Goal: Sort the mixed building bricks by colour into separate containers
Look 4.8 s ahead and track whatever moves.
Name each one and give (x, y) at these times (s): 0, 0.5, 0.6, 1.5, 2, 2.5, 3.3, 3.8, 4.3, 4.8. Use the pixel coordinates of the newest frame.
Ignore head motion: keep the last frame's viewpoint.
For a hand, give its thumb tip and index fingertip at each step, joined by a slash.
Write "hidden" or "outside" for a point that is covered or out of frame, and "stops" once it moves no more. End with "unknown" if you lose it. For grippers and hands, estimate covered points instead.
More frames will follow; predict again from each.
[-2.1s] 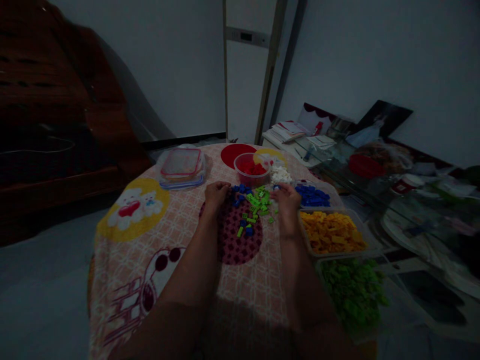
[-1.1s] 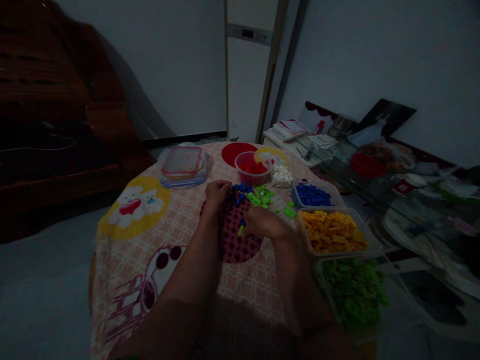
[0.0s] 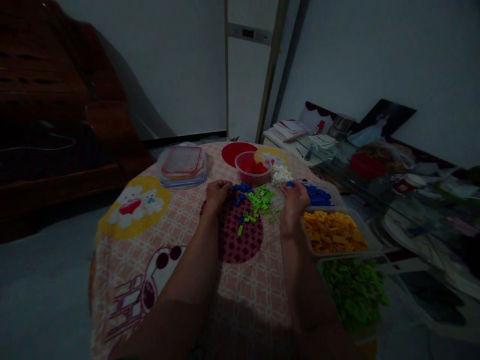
small blue brick: (241, 220) (241, 220) (241, 220) (260, 202) (271, 192) hidden hidden hidden hidden hidden
left hand: (230, 185)/(232, 184) (227, 184)/(230, 182) (228, 184)/(230, 183) (228, 185)/(230, 183) (228, 185)/(230, 183) (227, 184)/(229, 181) (251, 200)/(252, 196) (251, 200)/(257, 195) (251, 203)/(255, 200) (254, 203)/(256, 199)
right hand: (289, 187)/(293, 180) (284, 187)/(282, 181) (266, 191)/(262, 189) (241, 216)/(233, 216) (274, 191)/(274, 188) unknown

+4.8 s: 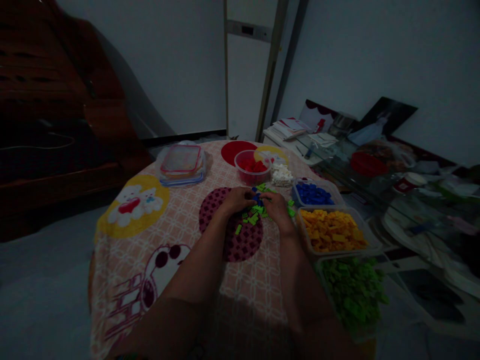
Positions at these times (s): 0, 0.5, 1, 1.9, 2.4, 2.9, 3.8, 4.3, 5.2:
small blue brick: hidden hidden hidden (256, 201) (270, 186) (305, 182) hidden hidden hidden
small blue brick: hidden hidden hidden hidden (257, 196) (257, 196) (259, 199) (267, 187) hidden
left hand: (254, 202)/(256, 198) (252, 202)/(257, 192) (244, 193)/(246, 193) (248, 197)/(252, 196) (249, 198)/(252, 195) (248, 197)/(252, 195) (247, 197)/(254, 189) stops
right hand: (263, 200)/(256, 198) (258, 202)/(252, 198) (263, 204)/(254, 202) (256, 204)/(253, 200) (270, 188)/(272, 184) (298, 187)/(307, 174) (260, 202)/(254, 198) (264, 190)/(262, 187) (270, 192)/(266, 191)

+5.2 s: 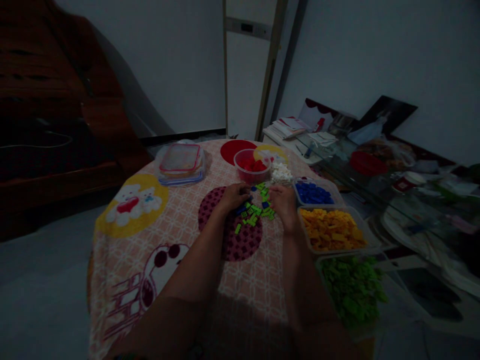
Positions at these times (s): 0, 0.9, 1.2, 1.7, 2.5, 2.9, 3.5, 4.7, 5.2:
small blue brick: (253, 188) (253, 188) (253, 188) (253, 188) (253, 188) (255, 194) (257, 203) (293, 182) hidden
left hand: (247, 196)/(252, 188) (248, 196)/(252, 189) (248, 196)/(252, 189) (247, 196)/(253, 190) (249, 196)/(253, 188) (254, 200)/(258, 188) (253, 200)/(257, 198) (250, 198)/(254, 193) (249, 196)/(252, 192)
right hand: (270, 191)/(265, 190) (263, 202)/(262, 202) (264, 201)/(261, 201) (256, 204)/(254, 199) (300, 187)/(310, 174) (284, 187)/(282, 179) (264, 195)/(259, 193) (293, 185)/(296, 182) (274, 188)/(270, 184)

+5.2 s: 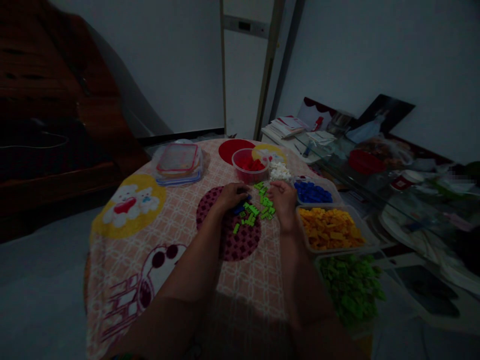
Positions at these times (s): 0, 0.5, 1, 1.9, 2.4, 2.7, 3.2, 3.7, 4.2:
small blue brick: hidden (248, 196) (251, 200) (253, 200) (257, 201) (257, 201) (256, 202) (302, 182) hidden
left hand: (247, 196)/(251, 191) (244, 194)/(249, 190) (245, 194)/(252, 190) (248, 195)/(254, 190) (248, 194)/(252, 190) (246, 193)/(250, 189) (245, 193)/(249, 189) (238, 190)/(241, 185) (239, 191)/(240, 186)
right hand: (272, 187)/(268, 184) (251, 198)/(243, 190) (253, 203)/(244, 195) (251, 202)/(249, 196) (276, 191)/(270, 187) (266, 195)/(260, 193) (256, 202)/(250, 198) (297, 184)/(294, 175) (243, 206)/(232, 201)

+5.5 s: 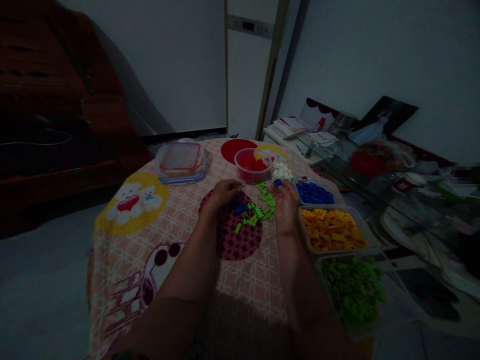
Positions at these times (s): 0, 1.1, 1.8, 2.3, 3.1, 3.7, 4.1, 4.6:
small red brick: (245, 199) hidden (248, 163) hidden hidden hidden hidden hidden
small blue brick: (245, 207) (245, 207) (245, 207) (245, 207) (246, 206) (296, 182) hidden hidden
left hand: (242, 189)/(243, 186) (245, 200)/(246, 199) (247, 166)/(249, 160) (230, 180)/(231, 174) (229, 184)/(230, 181) (229, 184)/(230, 181) (230, 183)/(230, 182) (232, 187)/(232, 187)
right hand: (281, 187)/(283, 182) (269, 194)/(266, 191) (268, 193)/(265, 191) (264, 193)/(262, 192) (244, 211)/(239, 206) (295, 184)/(300, 180) (306, 189)/(314, 179) (250, 196)/(244, 195)

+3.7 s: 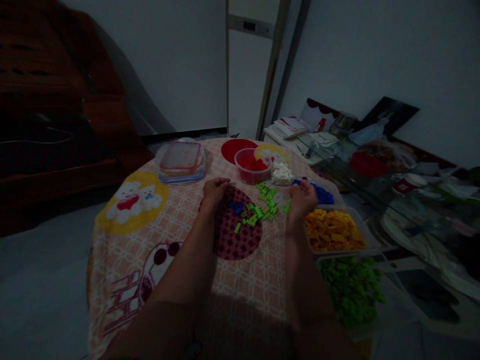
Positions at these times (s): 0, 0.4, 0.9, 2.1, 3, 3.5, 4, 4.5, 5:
small blue brick: (240, 205) (240, 205) (240, 205) (305, 181) hidden hidden hidden hidden hidden
small blue brick: (238, 211) (238, 211) (238, 211) (238, 211) (240, 209) (260, 188) hidden hidden hidden
right hand: (295, 184)/(300, 180) (306, 189)/(314, 179) (250, 196)/(244, 195) (298, 190)/(307, 178) (238, 214)/(233, 207) (260, 190)/(258, 185) (301, 190)/(316, 178) (237, 201)/(231, 200) (234, 213)/(232, 218)

